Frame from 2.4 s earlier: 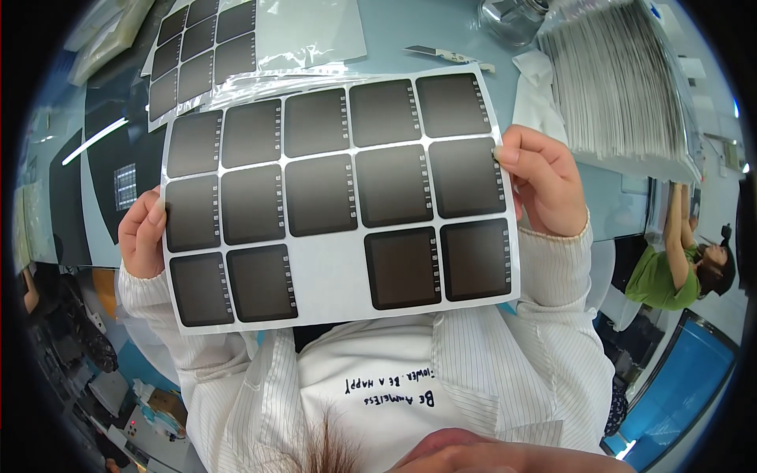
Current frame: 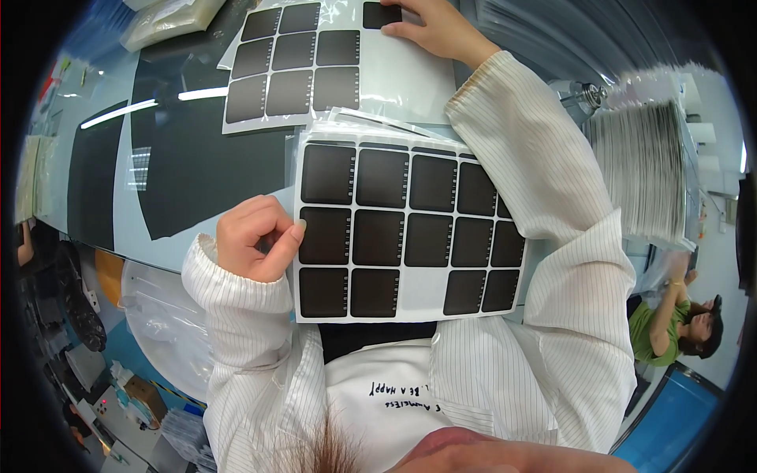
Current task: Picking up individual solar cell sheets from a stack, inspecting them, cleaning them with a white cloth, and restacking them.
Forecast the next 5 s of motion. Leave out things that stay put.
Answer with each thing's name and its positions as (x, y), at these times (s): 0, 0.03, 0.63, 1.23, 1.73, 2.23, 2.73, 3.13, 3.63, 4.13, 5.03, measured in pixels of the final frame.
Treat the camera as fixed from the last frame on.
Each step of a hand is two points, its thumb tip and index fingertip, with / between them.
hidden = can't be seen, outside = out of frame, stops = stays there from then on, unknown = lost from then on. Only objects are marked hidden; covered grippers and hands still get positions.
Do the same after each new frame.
white sheet of dark solar cells: (427, 240) (427, 241) (426, 249) (428, 243) (419, 227) (410, 224) (410, 224) (411, 224) (412, 224) (412, 224) (443, 233)
single dark solar cell: (381, 15) (381, 16) (376, 16) (405, 129) (431, 280) (412, 283) (411, 282) (410, 282) (411, 280) (413, 281) (436, 283)
left hand: (299, 229)/(284, 240) (299, 229)/(283, 240) (304, 234)/(288, 247) (302, 228)/(286, 239) (291, 213)/(277, 229) (286, 211)/(272, 225) (285, 211)/(274, 224) unknown
right hand: (393, 23)/(389, 4) (392, 23)/(389, 4) (388, 22)/(389, 5) outside (461, 300)/(460, 283) (427, 307)/(432, 294) (425, 308)/(429, 294) (427, 307)/(429, 293) (426, 306)/(429, 293) (428, 309)/(432, 294) (537, 234)/(534, 248)

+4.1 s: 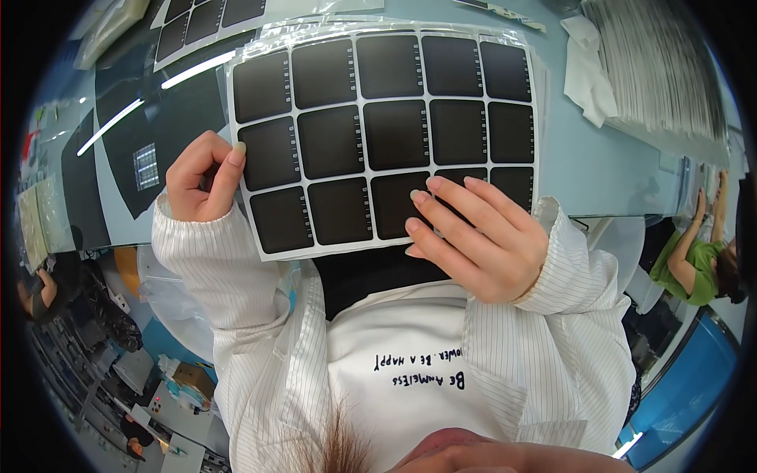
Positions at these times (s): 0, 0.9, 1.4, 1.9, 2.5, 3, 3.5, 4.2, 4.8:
white sheet of dark solar cells: (396, 136) (439, 137) (442, 131) (427, 130) (419, 135) (452, 69) hidden hidden hidden
single dark solar cell: (401, 206) (431, 204) (433, 222) (423, 223) (417, 225) (434, 168) (540, 144) (721, 125) (715, 118)
left hand: (237, 155)/(228, 172) (254, 145)/(236, 171) (212, 131)/(211, 167) (204, 140)/(205, 172) (198, 170)/(199, 192) (158, 180)/(160, 193) (87, 137)/(91, 155) unknown
right hand: (428, 242)/(428, 221) (562, 133)/(561, 153) (609, 122)/(596, 145) (610, 117)/(596, 141) (601, 143)/(600, 167) (632, 129)/(627, 140) (709, 129)/(696, 131) unknown

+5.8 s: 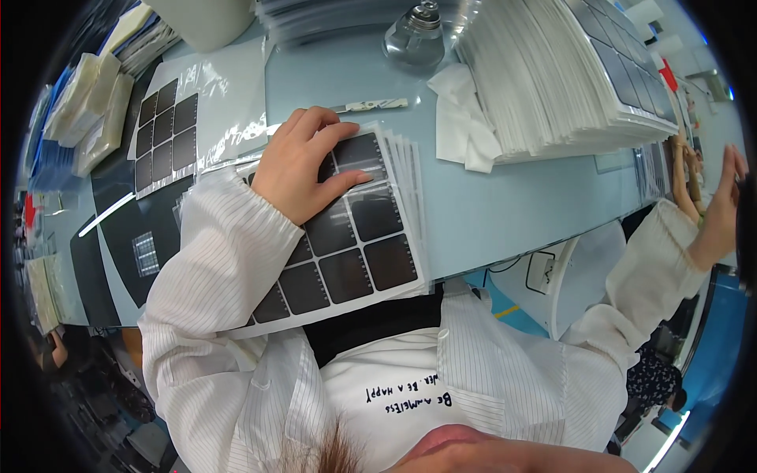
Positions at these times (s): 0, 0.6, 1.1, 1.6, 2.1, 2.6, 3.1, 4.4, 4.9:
white sheet of dark solar cells: (296, 242) (296, 242) (296, 242) (296, 242) (286, 233) (294, 218) (299, 216) (292, 239) (310, 247)
clear plastic film: (296, 242) (296, 242) (297, 240) (299, 240) (305, 245) (194, 358) (215, 366) hidden hidden
left hand: (359, 175)/(351, 131) (363, 174)/(357, 134) (360, 163)/(352, 137) (353, 158)/(352, 150) (271, 293)/(278, 283) (144, 417)/(150, 410) (178, 377)/(185, 379) (189, 268)/(186, 281) (188, 272)/(189, 292)
right hand: (726, 150)/(728, 150) (396, 141)/(383, 116) (388, 140)/(375, 121) (380, 117)/(384, 134) (373, 117)/(376, 128) (389, 108)/(390, 118) (395, 106)/(396, 114) (397, 201)/(408, 210) (437, 194)/(445, 214)

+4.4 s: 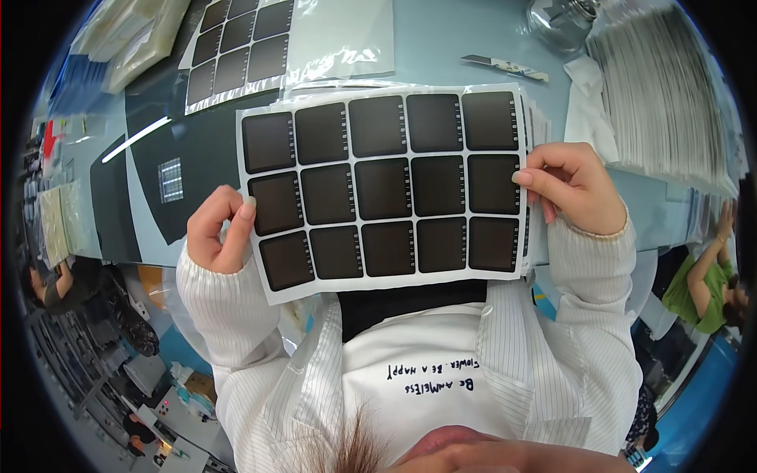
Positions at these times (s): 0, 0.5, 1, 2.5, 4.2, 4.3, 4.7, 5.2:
white sheet of dark solar cells: (382, 189) (411, 203) (431, 209) (424, 189) stops
left hand: (247, 209)/(239, 224) (247, 214)/(243, 238) (253, 229)/(251, 246) (276, 208)/(266, 226) stops
right hand: (523, 178)/(529, 189) (573, 186)/(572, 206) (596, 211)/(598, 226) (555, 176)/(567, 175) (403, 251)/(424, 208) (404, 252)/(424, 208) (403, 250)/(422, 207) (443, 187)/(455, 172)

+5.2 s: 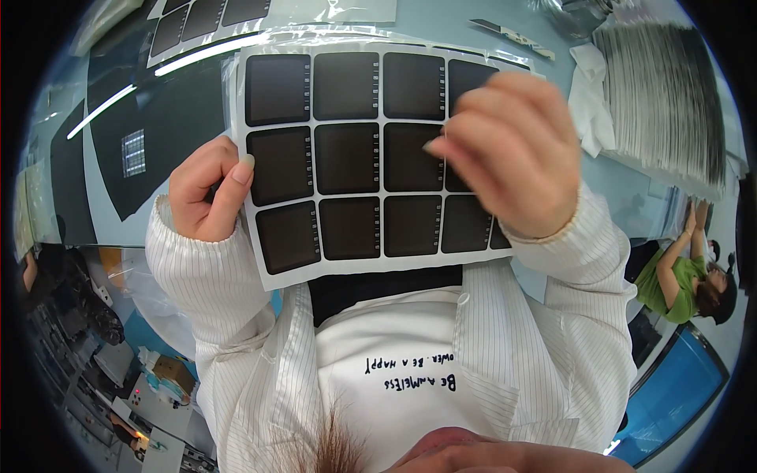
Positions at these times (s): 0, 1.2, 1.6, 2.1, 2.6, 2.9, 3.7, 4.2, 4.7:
white sheet of dark solar cells: (413, 157) (377, 140) (394, 140) (388, 144) (396, 143) (400, 146) (407, 144) (398, 135) (402, 139)
white cloth: (590, 99) (591, 123) (580, 122) (585, 154) (635, 166) (628, 124) (478, 148) (383, 173) (367, 188)
left hand: (246, 166)/(234, 187) (225, 147)/(214, 174) (234, 146)/(224, 170) (234, 149)/(223, 174) (242, 149)/(230, 173) (245, 149)/(231, 174) (250, 146)/(236, 169) (241, 143)/(229, 165) (241, 145)/(230, 167)
right hand: (446, 151)/(466, 134) (611, 124)/(611, 117) (579, 152)/(593, 139) (585, 181)/(581, 156) (627, 152)/(636, 137) (667, 103)/(657, 66) (621, 20)/(613, 9) (415, 176)/(396, 158) (405, 197)/(408, 189)

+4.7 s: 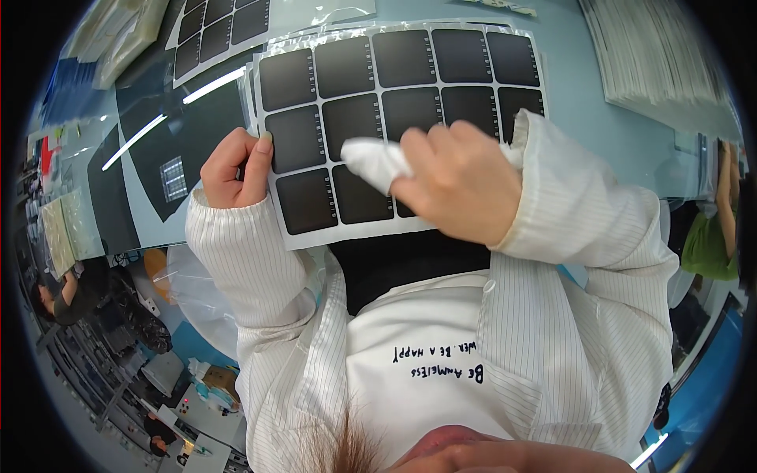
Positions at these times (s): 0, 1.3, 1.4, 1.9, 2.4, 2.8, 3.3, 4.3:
white sheet of dark solar cells: (412, 118) (415, 123) (415, 124) (427, 122) (422, 121) (414, 122) (403, 119) (451, 19)
white cloth: (378, 162) (566, 43) (580, 27) stops
left hand: (263, 141)/(256, 163) (269, 141)/(262, 165) (268, 144)/(262, 166) (273, 145)/(260, 165) (242, 147)/(245, 176) (230, 145)/(238, 170) (213, 151)/(219, 182) (169, 142)/(169, 158)
right hand: (420, 171)/(422, 162) (573, 31)/(577, 14) (571, 67)/(571, 56) (565, 119)/(570, 133) (604, 97)/(602, 119) (606, 92)/(604, 112) (604, 92)/(605, 116) (666, 87)/(657, 89)

